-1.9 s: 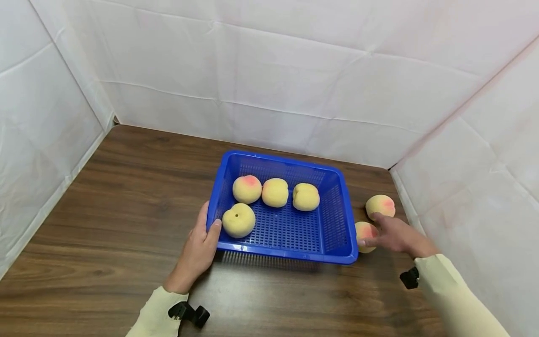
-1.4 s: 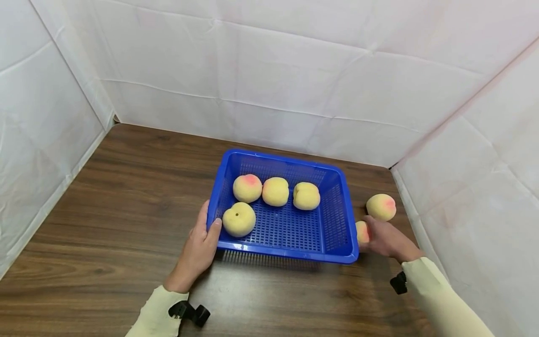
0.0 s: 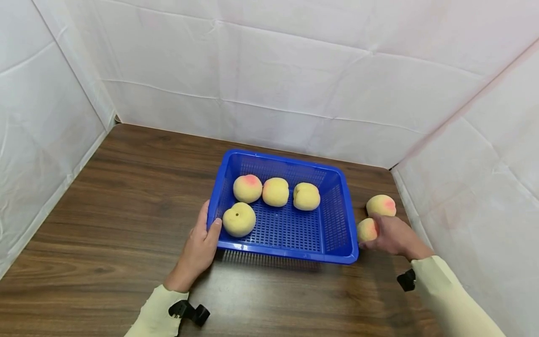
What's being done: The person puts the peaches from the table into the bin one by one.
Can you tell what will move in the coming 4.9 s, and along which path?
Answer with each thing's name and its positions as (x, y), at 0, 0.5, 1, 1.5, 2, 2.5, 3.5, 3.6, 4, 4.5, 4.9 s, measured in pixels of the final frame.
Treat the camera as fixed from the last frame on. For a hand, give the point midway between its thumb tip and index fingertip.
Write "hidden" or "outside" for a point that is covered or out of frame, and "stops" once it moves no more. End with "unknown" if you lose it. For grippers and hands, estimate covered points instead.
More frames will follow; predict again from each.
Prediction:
yellow peach with pink blush: (369, 232) (374, 228) (377, 226) (380, 222) (379, 216) (370, 211) (349, 207) (348, 207) (346, 207) (338, 208) (330, 210)
right hand: (363, 232) (370, 228) (373, 227) (374, 223) (373, 217) (364, 213) (344, 209) (342, 209) (340, 208) (333, 209) (325, 211)

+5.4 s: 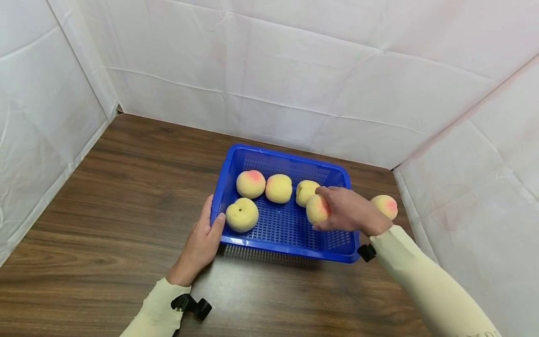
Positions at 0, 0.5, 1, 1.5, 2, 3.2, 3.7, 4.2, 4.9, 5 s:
yellow peach with pink blush: (319, 210) (311, 210) (301, 211) (292, 213) (285, 214) (281, 218) (280, 219) (277, 221) stops
right hand: (315, 210) (307, 213) (298, 214) (289, 215) (281, 216) (277, 219) (277, 223) (275, 225) stops

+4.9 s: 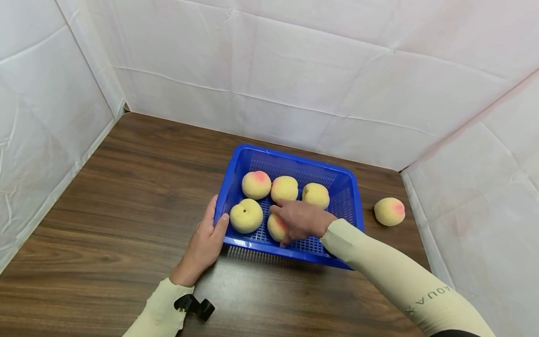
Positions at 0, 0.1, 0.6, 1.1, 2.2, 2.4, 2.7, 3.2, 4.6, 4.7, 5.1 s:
right hand: (279, 230) (279, 231) (278, 229) (277, 226) (282, 221) (285, 220) (288, 219) (297, 218) (336, 204) (341, 201) (363, 195)

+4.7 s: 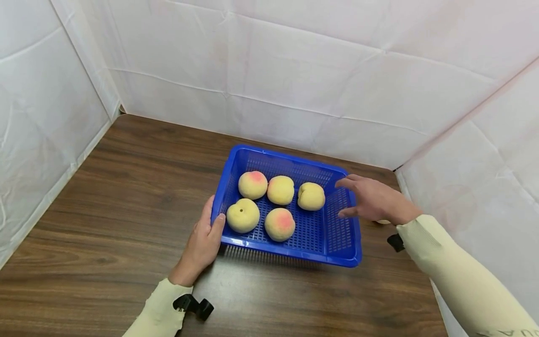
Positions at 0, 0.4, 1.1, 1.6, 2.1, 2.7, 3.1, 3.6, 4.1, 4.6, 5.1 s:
yellow peach with pink blush: (383, 218) (383, 218) (383, 218) (383, 218) (383, 218) (382, 209) (383, 210) (383, 209) (383, 208) stops
right hand: (337, 200) (358, 194) (390, 195) (392, 199) (379, 202) (370, 205) (372, 204) stops

